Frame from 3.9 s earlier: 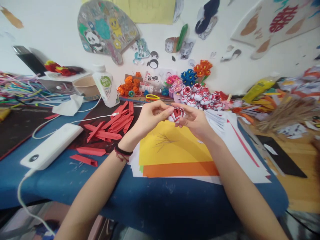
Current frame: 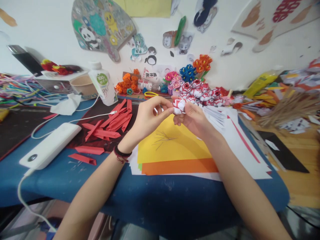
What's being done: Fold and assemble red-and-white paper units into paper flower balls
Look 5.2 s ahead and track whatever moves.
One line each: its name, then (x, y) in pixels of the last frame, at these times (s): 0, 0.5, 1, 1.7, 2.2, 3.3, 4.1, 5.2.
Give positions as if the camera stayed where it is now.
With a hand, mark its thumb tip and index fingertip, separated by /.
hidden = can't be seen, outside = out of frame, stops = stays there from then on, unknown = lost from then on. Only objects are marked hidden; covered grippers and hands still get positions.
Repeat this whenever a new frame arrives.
left hand: (176, 109)/(172, 109) (173, 112)/(172, 114) (174, 109)/(171, 114) (181, 111)/(173, 116) (181, 109)/(173, 115) (173, 110)/(171, 109) (172, 113)/(169, 120) (178, 109)/(172, 114)
right hand: (185, 103)/(173, 100) (176, 109)/(173, 103) (177, 110)/(173, 103) (176, 110)/(172, 103) (175, 113)/(172, 100) (182, 107)/(173, 102) (179, 109)/(171, 105) (181, 108)/(174, 105)

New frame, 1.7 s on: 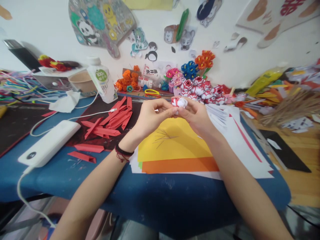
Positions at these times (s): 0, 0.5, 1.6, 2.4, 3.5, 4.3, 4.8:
left hand: (183, 109)/(175, 114) (183, 106)/(174, 113) (174, 107)/(172, 107) (173, 111)/(170, 118) (180, 106)/(173, 111) (177, 104)/(173, 111) (180, 105)/(174, 110)
right hand: (178, 107)/(173, 100) (176, 110)/(173, 97) (184, 105)/(174, 99) (180, 107)/(172, 102) (183, 105)/(175, 102) (178, 114)/(171, 97) (190, 98)/(174, 92)

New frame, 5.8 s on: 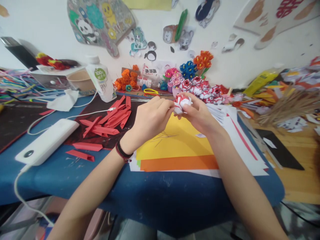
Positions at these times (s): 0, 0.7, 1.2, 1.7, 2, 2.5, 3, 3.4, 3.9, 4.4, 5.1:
red-and-white paper flower ball: (182, 103) (182, 106) (181, 105) (179, 105) (179, 106) (180, 104) (178, 104) stops
left hand: (174, 108)/(171, 110) (181, 105)/(176, 112) (186, 106)/(174, 112) (175, 106)/(171, 111) (179, 105)/(173, 111) (182, 105)/(173, 107) (173, 110)/(169, 111) (170, 108)/(165, 116) (179, 103)/(172, 111) (180, 107)/(172, 112) (172, 101)/(171, 104)
right hand: (181, 106)/(179, 97) (185, 106)/(177, 106) (183, 107)/(176, 105) (177, 111)/(172, 97) (174, 114)/(173, 96) (184, 105)/(173, 95) (178, 106)/(172, 97) (174, 106)/(171, 99) (180, 102)/(173, 97) (177, 103)/(172, 98) (180, 100)/(172, 99)

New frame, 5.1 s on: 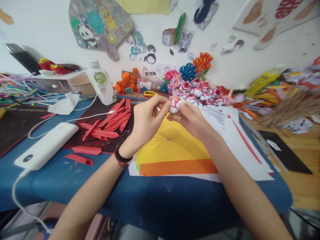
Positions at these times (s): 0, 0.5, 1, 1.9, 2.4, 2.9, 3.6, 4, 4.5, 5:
left hand: (171, 104)/(170, 107) (174, 110)/(171, 109) (173, 114)/(168, 115) (172, 108)/(169, 112) (180, 113)/(171, 115) (172, 112)/(169, 115) (169, 103)/(166, 108) (169, 107)/(167, 107) (174, 106)/(169, 109) (184, 112)/(171, 112)
right hand: (179, 103)/(171, 102) (181, 101)/(171, 97) (178, 104)/(170, 101) (175, 109)/(174, 102) (175, 112)/(173, 103) (174, 112)/(172, 103) (178, 105)/(174, 99) (182, 100)/(174, 103) (185, 99)/(172, 102) (183, 102)/(172, 97)

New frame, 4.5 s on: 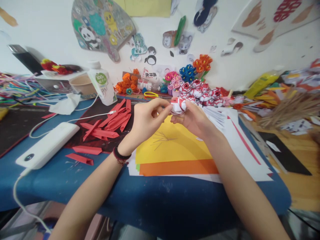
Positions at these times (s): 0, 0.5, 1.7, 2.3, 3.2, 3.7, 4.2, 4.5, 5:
left hand: (174, 107)/(169, 109) (184, 113)/(171, 112) (174, 113)/(171, 113) (170, 112)/(165, 119) (170, 109)/(169, 110) (170, 108)/(168, 109) (171, 110)/(169, 111) (172, 112)/(170, 111) (170, 113)/(171, 111)
right hand: (184, 100)/(172, 103) (183, 103)/(172, 98) (174, 113)/(173, 100) (170, 116)/(172, 102) (174, 113)/(174, 99) (174, 113)/(174, 98) (175, 113)/(175, 98) (174, 114)/(174, 99) (174, 115)/(172, 97)

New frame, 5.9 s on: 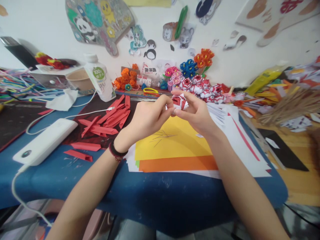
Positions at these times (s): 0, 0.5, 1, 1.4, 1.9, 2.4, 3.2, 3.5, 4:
left hand: (173, 109)/(169, 109) (171, 107)/(169, 107) (171, 98)/(166, 102) (174, 107)/(172, 108) (171, 109)/(169, 109) (169, 110)/(167, 109) (175, 103)/(172, 107) (178, 103)/(171, 109) (176, 105)/(170, 109)
right hand: (174, 111)/(172, 94) (183, 103)/(173, 91) (183, 104)/(176, 89) (177, 111)/(177, 90) (175, 113)/(176, 91) (172, 115)/(172, 94) (176, 110)/(174, 89) stops

